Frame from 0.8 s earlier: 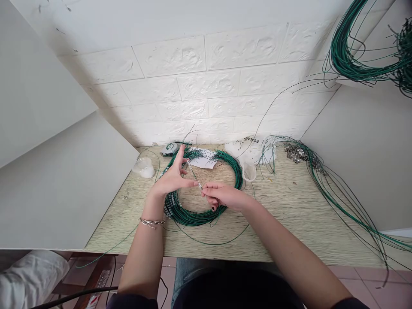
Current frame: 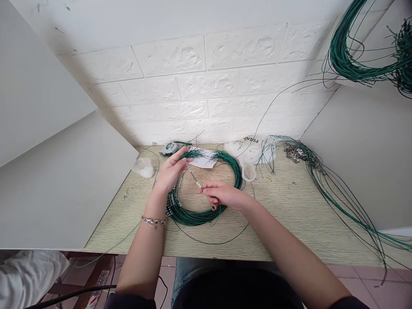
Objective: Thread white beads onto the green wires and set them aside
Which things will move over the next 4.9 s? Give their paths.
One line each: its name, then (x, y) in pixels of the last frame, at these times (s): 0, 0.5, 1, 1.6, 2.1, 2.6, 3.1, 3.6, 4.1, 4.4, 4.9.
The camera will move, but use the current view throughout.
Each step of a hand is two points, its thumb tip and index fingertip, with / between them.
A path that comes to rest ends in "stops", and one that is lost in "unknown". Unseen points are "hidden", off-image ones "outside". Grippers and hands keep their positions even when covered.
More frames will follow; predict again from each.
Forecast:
thin green wire with white beads: (200, 186) (202, 184) (206, 177) (209, 178) (207, 179) (210, 222) (211, 219) (213, 173) (208, 178) (203, 184) (203, 183)
left hand: (189, 160)/(187, 146) (190, 164)/(187, 146) (210, 172)/(206, 158) (211, 174)/(203, 158) (205, 171)/(198, 156) (226, 139)/(223, 137) (251, 144)/(251, 143) (201, 152)/(204, 152) (196, 159)/(195, 154) (183, 156)/(181, 151) (182, 156)/(180, 151)
right hand: (202, 192)/(199, 194) (203, 181)/(199, 186) (206, 174)/(202, 182) (209, 175)/(208, 180) (207, 178)/(206, 182) (213, 221)/(214, 226) (214, 218)/(216, 225) (213, 170)/(212, 175) (209, 174)/(201, 176) (203, 186)/(203, 184) (204, 184)/(206, 185)

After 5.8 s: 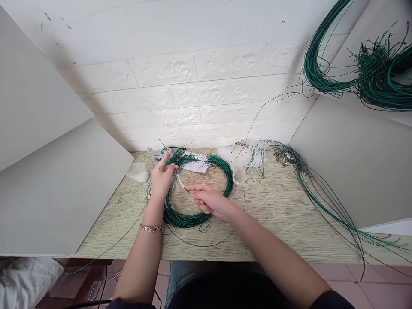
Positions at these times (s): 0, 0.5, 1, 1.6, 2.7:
thin green wire with white beads: (187, 191) (184, 203) (183, 209) (191, 193) (189, 196)
left hand: (175, 164)/(169, 152) (172, 167)/(164, 156) (171, 162)/(173, 160) (152, 160)/(152, 160) (150, 161)/(147, 159)
right hand: (192, 196)/(184, 190) (193, 209)/(182, 205) (191, 214)/(181, 212) (193, 197)/(192, 199) (193, 199)/(188, 205)

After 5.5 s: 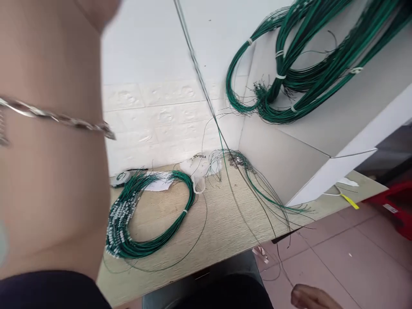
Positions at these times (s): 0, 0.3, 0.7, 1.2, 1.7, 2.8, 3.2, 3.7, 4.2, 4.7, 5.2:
thin green wire with white beads: hidden (300, 185) (261, 194) (236, 206) (234, 206) (233, 206) (233, 204) (259, 172) (246, 150) (236, 150) (237, 149)

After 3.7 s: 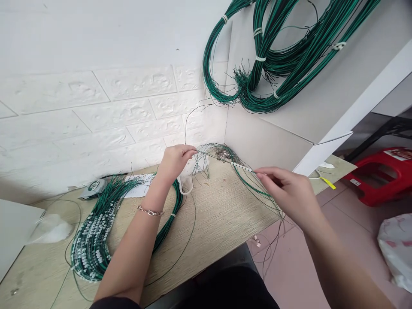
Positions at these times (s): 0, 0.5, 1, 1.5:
thin green wire with white beads: (245, 168) (231, 145) (221, 145) (222, 144)
left hand: (194, 151)/(197, 149) (194, 159)/(191, 168) (206, 158)/(194, 164) (217, 147)/(218, 149)
right hand: (259, 178)/(254, 177) (239, 147)/(238, 148) (224, 146)/(224, 147) (223, 148)/(222, 147)

